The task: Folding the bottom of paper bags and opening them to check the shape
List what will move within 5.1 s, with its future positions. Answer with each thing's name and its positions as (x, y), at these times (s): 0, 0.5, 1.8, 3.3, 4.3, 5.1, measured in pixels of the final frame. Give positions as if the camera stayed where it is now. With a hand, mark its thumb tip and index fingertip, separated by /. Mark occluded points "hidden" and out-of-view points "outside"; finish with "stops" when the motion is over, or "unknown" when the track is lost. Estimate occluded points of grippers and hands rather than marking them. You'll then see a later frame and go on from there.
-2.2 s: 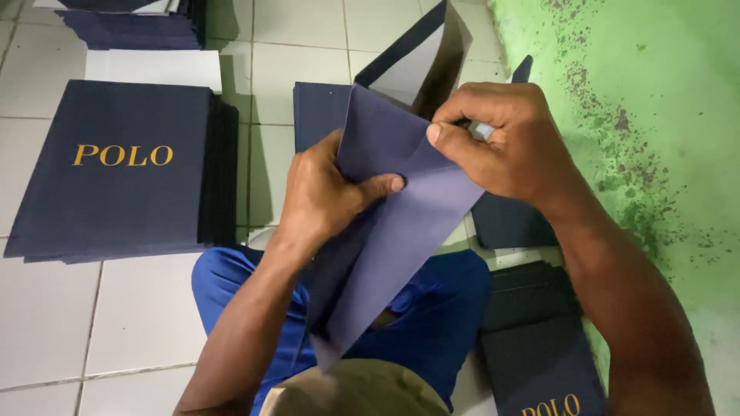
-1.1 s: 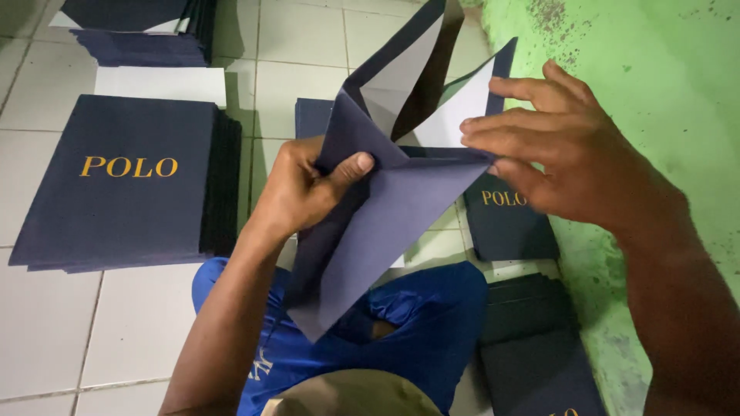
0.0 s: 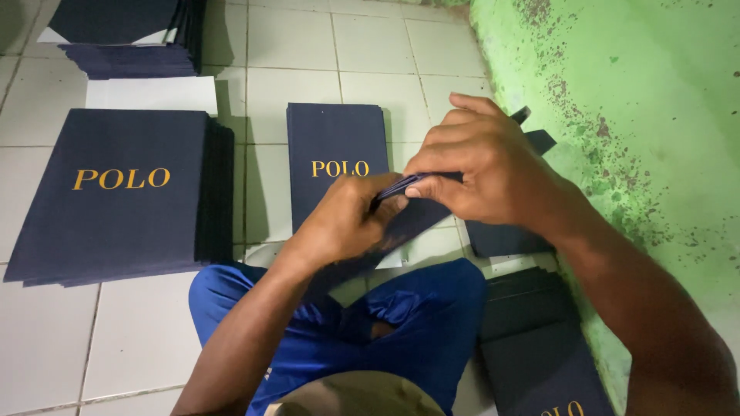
navy POLO paper bag: (410, 220) (422, 242) (411, 228) (359, 177) (343, 186) (339, 182)
left hand: (401, 200)/(394, 207) (418, 185)/(400, 186) (365, 196)/(340, 179) (284, 117)/(287, 95) (301, 263)/(312, 241) (294, 256)/(303, 231)
right hand: (407, 193)/(411, 179) (390, 165)/(402, 168) (450, 115)/(450, 111) (451, 124)/(460, 116) (402, 250)/(393, 236) (398, 241)/(390, 228)

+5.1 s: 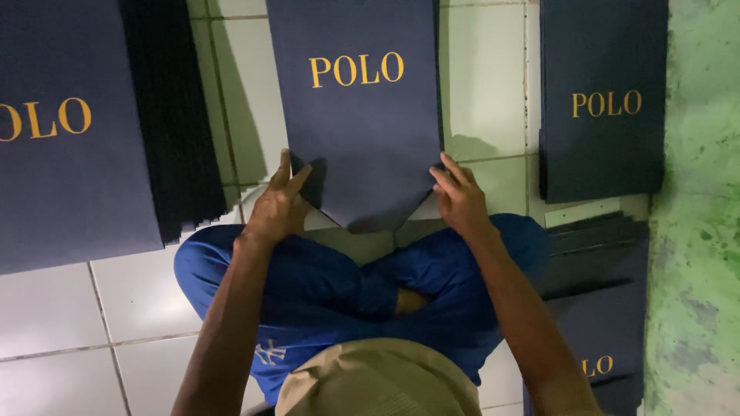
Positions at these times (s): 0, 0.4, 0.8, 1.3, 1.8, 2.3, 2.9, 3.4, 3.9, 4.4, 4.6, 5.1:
navy POLO paper bag: (358, 92) (363, 94) (366, 96) (376, 107) (372, 105) (378, 99) (368, 104) stops
left hand: (301, 201)/(310, 170) (299, 181)/(314, 162) (310, 176)/(315, 167) (316, 169)/(314, 163) (315, 168)/(301, 172) (307, 154)/(295, 151) (309, 162)/(299, 164) (312, 162)/(302, 154) (323, 161)/(308, 148) (348, 163)/(306, 144) (336, 166)/(303, 144) (314, 165)/(301, 139)
right hand: (439, 185)/(429, 169) (447, 176)/(446, 170) (452, 163)/(438, 149) (437, 164)/(444, 155) (434, 161)/(447, 159) (429, 156)/(447, 149) (428, 150)/(446, 145) (420, 151)/(429, 150) (402, 152)/(430, 140) (397, 161)/(430, 141) (410, 159)/(432, 147) (425, 154)/(433, 138)

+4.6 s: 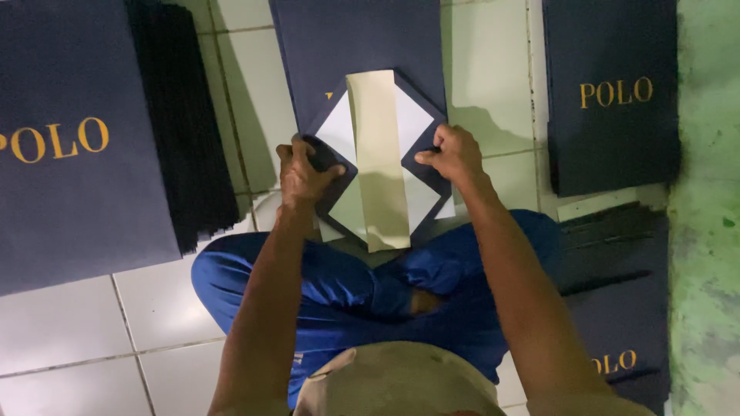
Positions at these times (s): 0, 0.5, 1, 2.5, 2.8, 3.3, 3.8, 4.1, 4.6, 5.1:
left hand: (345, 170)/(310, 150) (322, 170)/(308, 145) (354, 169)/(346, 129) (331, 144)/(326, 124) (333, 136)/(332, 132) (326, 153)/(345, 137) (353, 180)/(339, 146) (361, 184)/(329, 145) (339, 185)/(330, 147) (344, 183)/(336, 149)
right hand: (418, 159)/(439, 146) (432, 154)/(440, 137) (394, 157)/(409, 117) (429, 124)/(426, 116) (426, 123)/(428, 124) (429, 145)/(407, 133) (412, 186)/(410, 146) (406, 191)/(414, 145) (344, 193)/(352, 151) (348, 196)/(345, 152)

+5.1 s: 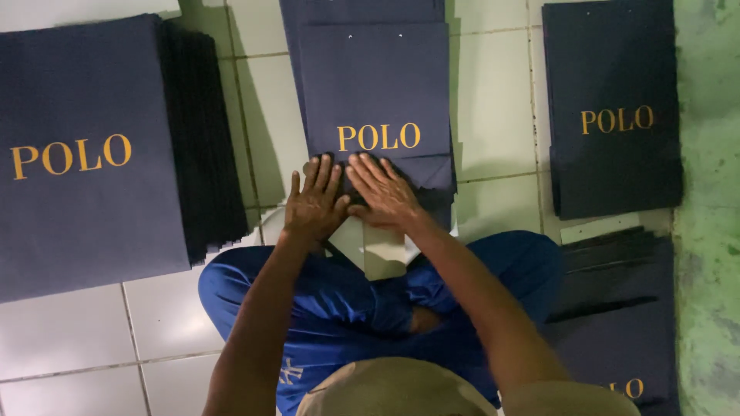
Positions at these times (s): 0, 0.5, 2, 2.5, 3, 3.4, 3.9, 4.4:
navy POLO paper bag: (377, 133) (379, 133) (377, 110) (375, 108) (375, 109) (376, 107) (375, 109) (384, 105)
left hand: (347, 199)/(340, 166) (360, 199)/(337, 162) (343, 219)/(362, 182) (329, 236)/(347, 194) (336, 226)/(349, 204) (347, 216)/(350, 210) (347, 209)/(349, 204) (349, 214)/(365, 169)
right hand: (351, 212)/(348, 169) (412, 205)/(429, 162) (436, 227)/(415, 198) (437, 219)/(421, 204) (435, 207)/(430, 203) (434, 207)/(430, 203) (431, 201)/(430, 199) (427, 204)/(430, 199)

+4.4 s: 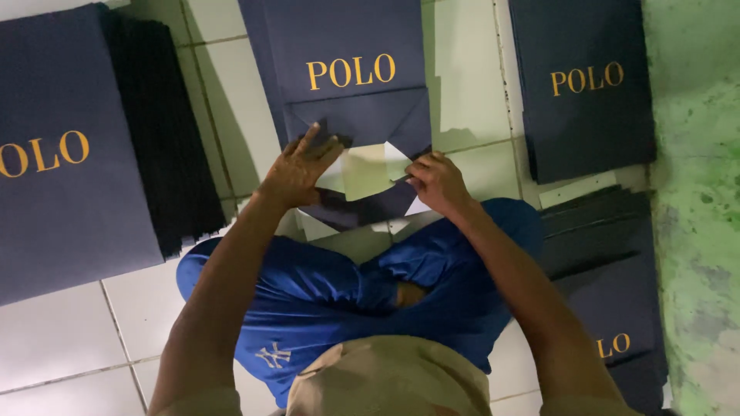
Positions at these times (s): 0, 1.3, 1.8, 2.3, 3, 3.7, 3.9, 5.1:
left hand: (327, 195)/(339, 148) (334, 175)/(340, 142) (339, 179)/(338, 139) (337, 178)/(338, 139) (324, 162)/(340, 146) (309, 167)/(329, 149) (312, 166)/(332, 146) (323, 181)/(324, 150)
right hand: (405, 180)/(408, 174) (366, 163)/(369, 138) (354, 192)/(354, 147) (410, 202)/(414, 155) (337, 227)/(338, 177) (289, 220)/(281, 179) (299, 215)/(297, 178) (404, 167)/(417, 146)

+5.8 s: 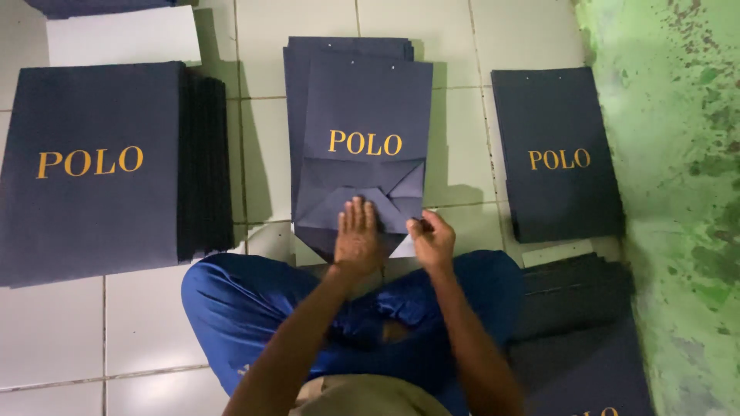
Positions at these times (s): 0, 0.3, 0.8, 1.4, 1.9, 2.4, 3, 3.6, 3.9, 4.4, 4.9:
navy POLO paper bag: (364, 148) (366, 163) (349, 192) (351, 195) (236, 150) (85, 151) (98, 166) stops
left hand: (383, 243)/(367, 203) (387, 237)/(377, 199) (319, 266)/(308, 242) (296, 247)/(282, 228) (166, 245)/(138, 217) (26, 238)/outside (30, 241)/(17, 232) (7, 243)/outside (116, 223)/(91, 211) (311, 226)/(298, 214) (301, 220)/(293, 216)
right hand: (409, 221)/(418, 214) (411, 226)/(410, 215) (392, 242)/(398, 231) (408, 233)/(415, 224) (316, 196)/(332, 179) (166, 194)/(174, 182) (162, 216)/(186, 180) (173, 221)/(200, 189) (271, 225)/(277, 197) (408, 234)/(416, 219) (408, 224)/(418, 214)

